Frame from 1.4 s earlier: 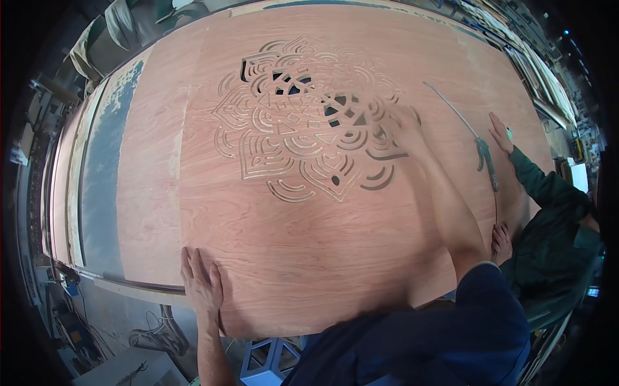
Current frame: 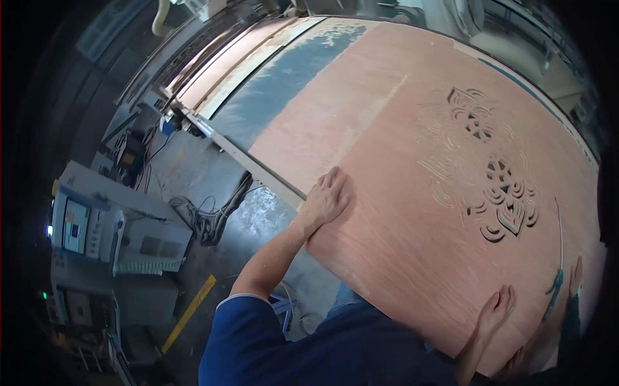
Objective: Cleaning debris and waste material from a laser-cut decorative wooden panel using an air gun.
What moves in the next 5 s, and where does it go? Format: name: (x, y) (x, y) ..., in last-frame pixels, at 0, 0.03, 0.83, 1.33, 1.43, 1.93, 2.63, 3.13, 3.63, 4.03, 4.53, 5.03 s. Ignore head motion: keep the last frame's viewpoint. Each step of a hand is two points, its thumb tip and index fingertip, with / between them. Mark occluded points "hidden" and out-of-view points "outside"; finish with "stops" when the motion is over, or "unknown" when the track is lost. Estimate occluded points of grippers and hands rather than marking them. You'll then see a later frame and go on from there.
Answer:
right hand: (500, 296)/(506, 288) (499, 295)/(506, 287) (497, 290)/(504, 282) (497, 289)/(504, 281) (497, 291)/(504, 283) (492, 291)/(500, 283) stops

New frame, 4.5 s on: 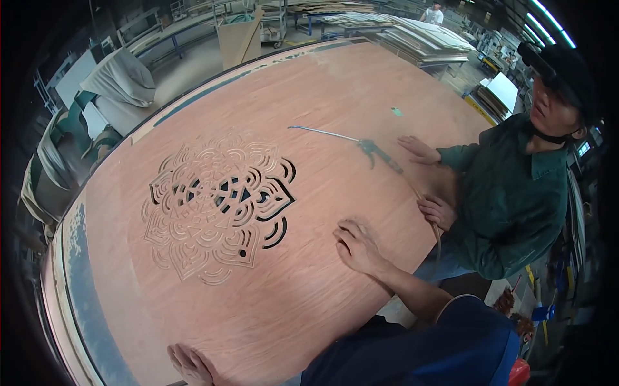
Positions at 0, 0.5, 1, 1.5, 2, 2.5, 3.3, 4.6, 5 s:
left hand: (190, 352)/(174, 347) (192, 352)/(176, 346) (192, 352)/(176, 345) (190, 352)/(174, 345) (192, 351)/(175, 345) (195, 348)/(178, 343) (234, 375)/(215, 371) unknown
right hand: (341, 245)/(338, 232) (343, 244)/(340, 232) (344, 243)/(340, 231) (343, 243)/(338, 232) (345, 241)/(340, 231) (346, 234)/(341, 224) (257, 370)/(245, 367) unknown

